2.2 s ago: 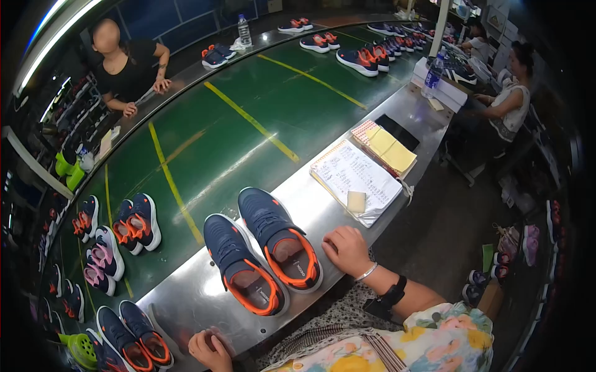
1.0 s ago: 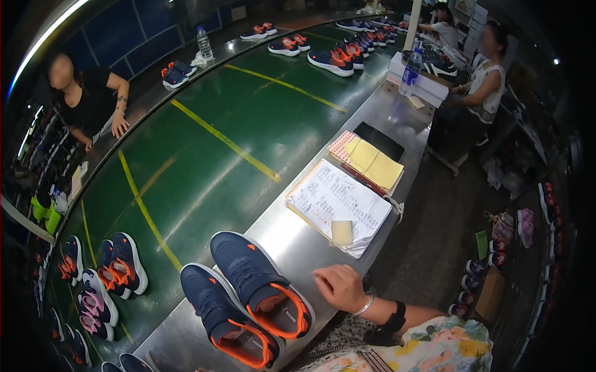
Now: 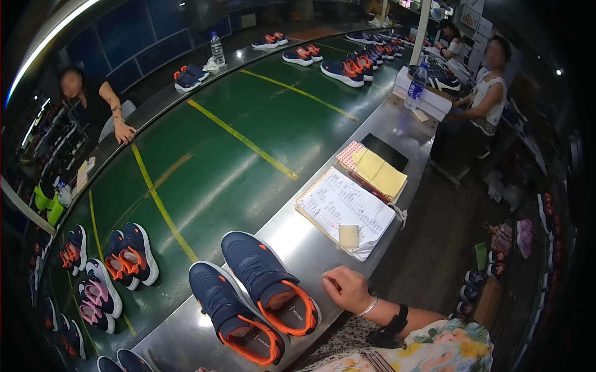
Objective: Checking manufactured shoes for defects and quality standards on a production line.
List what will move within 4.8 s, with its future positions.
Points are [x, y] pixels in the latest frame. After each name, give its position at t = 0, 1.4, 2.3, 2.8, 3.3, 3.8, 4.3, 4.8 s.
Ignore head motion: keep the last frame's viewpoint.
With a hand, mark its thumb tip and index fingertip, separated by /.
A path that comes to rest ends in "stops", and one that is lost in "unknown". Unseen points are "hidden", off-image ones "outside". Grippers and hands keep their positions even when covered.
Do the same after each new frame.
right hand: [326, 281]/[327, 277] [326, 280]/[326, 275] [326, 280]/[323, 271] [326, 281]/[324, 275] [325, 282]/[323, 276] [329, 278]/[328, 275] [323, 272]/[322, 268] [300, 295]/[294, 266]

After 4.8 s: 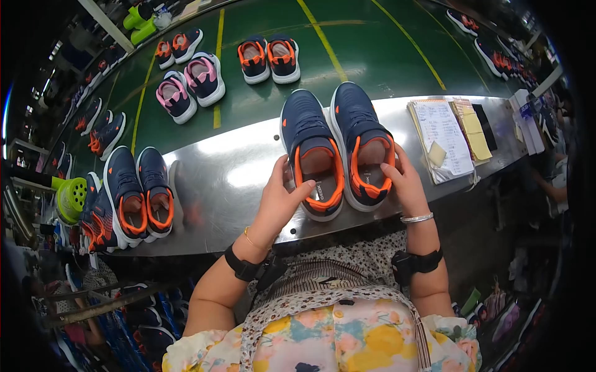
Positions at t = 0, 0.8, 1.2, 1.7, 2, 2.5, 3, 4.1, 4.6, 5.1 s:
large navy and orange sneaker: [311, 153] [292, 163] [293, 163] [290, 161] [289, 161] [286, 160] [269, 172] [274, 178] [277, 174] [276, 171]
large navy and orange sneaker: [362, 146] [363, 159] [362, 160] [364, 157] [364, 156] [365, 155] [366, 167] [365, 173] [369, 176] [370, 173]
left hand: [309, 182]/[288, 157] [287, 189]/[298, 171] [284, 187]/[298, 171] [283, 192]/[292, 172] [285, 201]/[289, 175] [276, 201]/[284, 175] [258, 195]/[290, 190] [264, 193]/[289, 186] [251, 187]/[280, 185] [246, 188]/[276, 188]
right hand: [383, 165]/[388, 142] [379, 179]/[363, 163] [380, 180]/[363, 163] [376, 182]/[366, 160] [374, 186]/[369, 161] [380, 191]/[373, 164] [366, 184]/[352, 163] [376, 184]/[342, 174] [360, 195]/[350, 166] [352, 194]/[357, 161]

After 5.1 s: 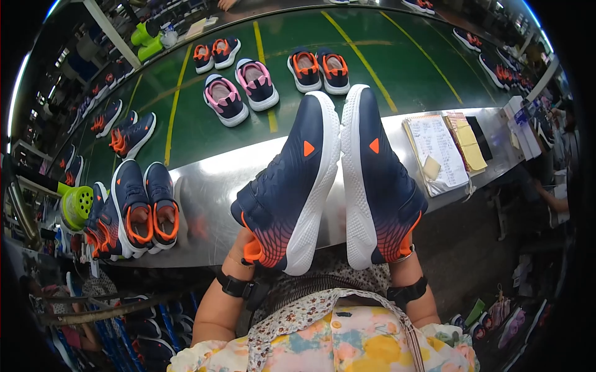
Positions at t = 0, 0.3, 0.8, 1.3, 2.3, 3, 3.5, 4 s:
left hand: [260, 201]/[288, 202] [271, 218]/[281, 198] [267, 204]/[291, 198] unknown
right hand: [363, 203]/[367, 173] [401, 208]/[379, 190] [407, 188]/[407, 169] [460, 147]/[464, 139] [457, 134]/[457, 130] stops

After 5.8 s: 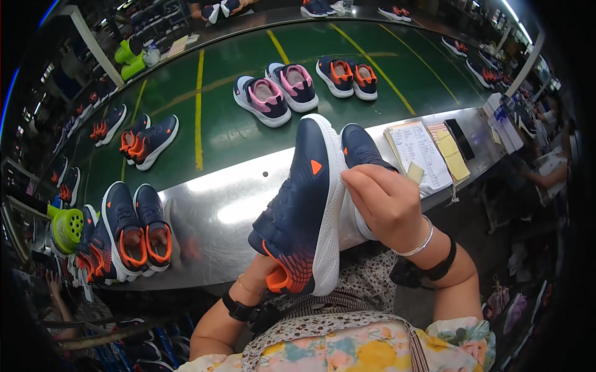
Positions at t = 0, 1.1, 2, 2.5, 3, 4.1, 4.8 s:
large navy and orange sneaker: [300, 209] [320, 194] hidden hidden hidden hidden hidden
large navy and orange sneaker: [363, 158] [361, 173] hidden hidden hidden hidden hidden
small navy and orange sneaker: [335, 76] [335, 76] [335, 76] [335, 76] [335, 76] [334, 75] [240, 175]
small navy and orange sneaker: [362, 79] [362, 79] [362, 79] [362, 79] [362, 79] [362, 77] [294, 164]
left hand: [294, 243]/[304, 224] [307, 244]/[304, 213] [266, 235]/[282, 217] [270, 237]/[295, 221] [272, 245]/[297, 233] [251, 269]/[244, 246] [246, 246]/[238, 221]
right hand: [357, 189]/[352, 174] [355, 251]/[353, 221] unknown

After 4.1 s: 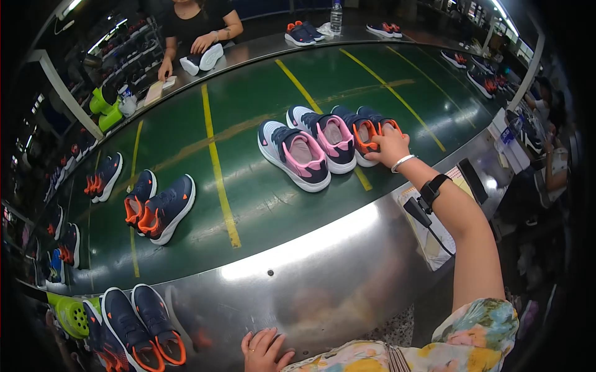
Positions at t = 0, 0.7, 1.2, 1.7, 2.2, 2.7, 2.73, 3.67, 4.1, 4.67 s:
small navy and orange sneaker: [359, 135] [287, 289] [295, 296] [293, 298] [300, 305] [294, 299] [293, 299] [289, 308] [289, 316] [277, 319]
small navy and orange sneaker: [385, 128] [334, 264] [339, 290] [345, 286] [357, 290] [349, 293] [349, 293] [350, 306] [352, 306] [349, 327]
left hand: [290, 354]/[281, 337] [285, 340]/[273, 319] [294, 314]/[276, 285] [288, 317]/[278, 292] [285, 324]/[292, 301] [300, 328]/[264, 297] [299, 328]/[263, 298] [304, 337]/[261, 310] [291, 336]/[268, 299] [263, 318]/[240, 290]
right hand: [367, 159]/[373, 144] [330, 317]/[329, 302] [380, 302]/[379, 278] [356, 300]/[358, 268] [367, 300]/[361, 277] [355, 319]/[366, 289] [355, 319]/[366, 289] [356, 329]/[366, 313] [365, 328]/[367, 313] [370, 341]/[371, 322]

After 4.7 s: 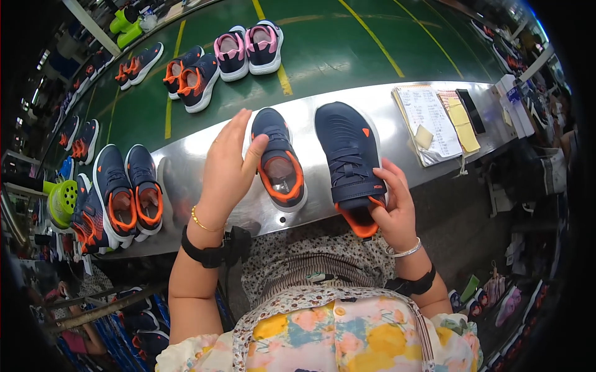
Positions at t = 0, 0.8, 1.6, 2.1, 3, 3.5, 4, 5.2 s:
small navy and orange sneaker: [277, 159] [277, 159] [278, 167] [285, 149] [290, 151] [289, 151] [205, 159] [210, 166]
small navy and orange sneaker: [352, 166] [367, 158] [365, 158] [343, 148] [343, 150] [342, 149] [360, 136] [321, 148]
left hand: [266, 141]/[248, 115] [257, 154]/[251, 134] [260, 152]/[263, 148] [267, 140]/[291, 134] [270, 141]/[295, 132] [272, 140]/[294, 133] [195, 160]/[204, 153] [314, 192]/[283, 120]
right hand: [372, 203]/[374, 169] [396, 148]/[382, 145] [378, 153]/[378, 142] [364, 143]/[334, 138] [361, 140]/[333, 133] [361, 142]/[332, 135] [369, 144]/[342, 135] [335, 168]/[311, 184]

